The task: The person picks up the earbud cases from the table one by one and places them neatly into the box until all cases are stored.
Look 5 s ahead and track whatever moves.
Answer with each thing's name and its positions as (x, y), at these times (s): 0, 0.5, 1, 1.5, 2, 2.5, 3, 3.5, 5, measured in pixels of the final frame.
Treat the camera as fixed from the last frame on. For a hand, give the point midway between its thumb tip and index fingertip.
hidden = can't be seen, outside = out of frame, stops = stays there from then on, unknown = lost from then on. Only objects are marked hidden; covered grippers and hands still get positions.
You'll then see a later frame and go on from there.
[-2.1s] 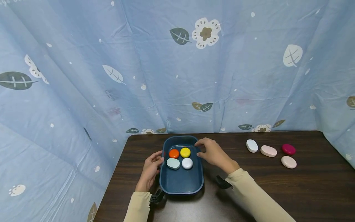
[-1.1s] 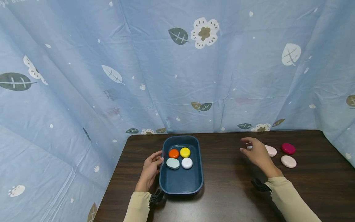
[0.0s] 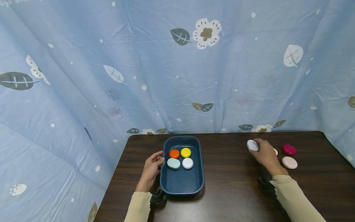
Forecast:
white oblong earbud case: (253, 146) (251, 145) (249, 146) (241, 145) (228, 145) (215, 150) (203, 155) (191, 159) (172, 173)
right hand: (254, 147) (252, 147) (249, 148) (240, 146) (228, 146) (213, 151) (201, 157) (188, 163) (169, 177)

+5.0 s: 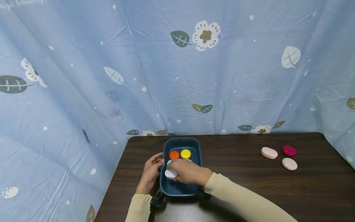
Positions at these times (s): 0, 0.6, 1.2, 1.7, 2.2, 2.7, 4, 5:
right hand: (169, 178) (167, 179) (175, 170) (203, 160) (229, 156) (249, 154) (275, 154) (272, 155)

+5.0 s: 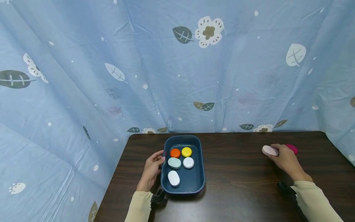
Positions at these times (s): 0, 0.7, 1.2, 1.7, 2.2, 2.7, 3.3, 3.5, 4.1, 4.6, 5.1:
pale pink oblong earbud case: (270, 151) (265, 152) (253, 150) (240, 151) (230, 153) (218, 155) (205, 159) (199, 161) (190, 164) (187, 167) (186, 171)
right hand: (273, 152) (268, 153) (255, 152) (241, 153) (230, 155) (218, 157) (205, 162) (199, 164) (188, 167) (185, 170) (184, 174)

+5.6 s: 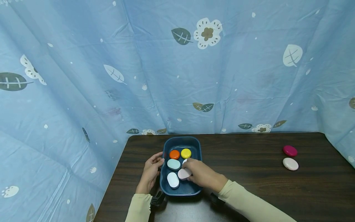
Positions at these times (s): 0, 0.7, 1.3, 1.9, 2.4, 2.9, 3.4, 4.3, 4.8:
pale pink oval earbud case: (291, 164) (291, 164) (291, 164) (291, 164) (291, 164) (291, 164) (291, 162) (288, 162) (269, 158)
right hand: (183, 177) (190, 168) (227, 159) (264, 161) (284, 160) (294, 163) (293, 163) (286, 163) (266, 160)

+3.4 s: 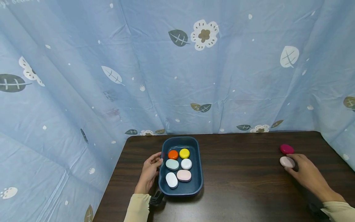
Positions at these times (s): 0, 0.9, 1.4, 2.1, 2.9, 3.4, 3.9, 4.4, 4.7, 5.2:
pale pink oval earbud case: (287, 162) (285, 162) (265, 158) (235, 159) (205, 161) (195, 163) (189, 168) (185, 177) (185, 181) (186, 183)
right hand: (290, 163) (284, 163) (263, 160) (232, 161) (203, 163) (192, 167) (185, 172) (182, 181) (182, 186) (183, 188)

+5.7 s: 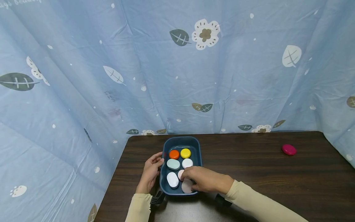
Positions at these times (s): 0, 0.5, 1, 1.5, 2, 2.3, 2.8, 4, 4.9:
magenta earbud case: (289, 149) (289, 149) (289, 149) (289, 149) (289, 149) (289, 149) (291, 157) (283, 148) (241, 146)
right hand: (184, 187) (196, 173) (232, 161) (267, 157) (286, 155) (292, 154) (296, 156) (283, 151) (238, 149)

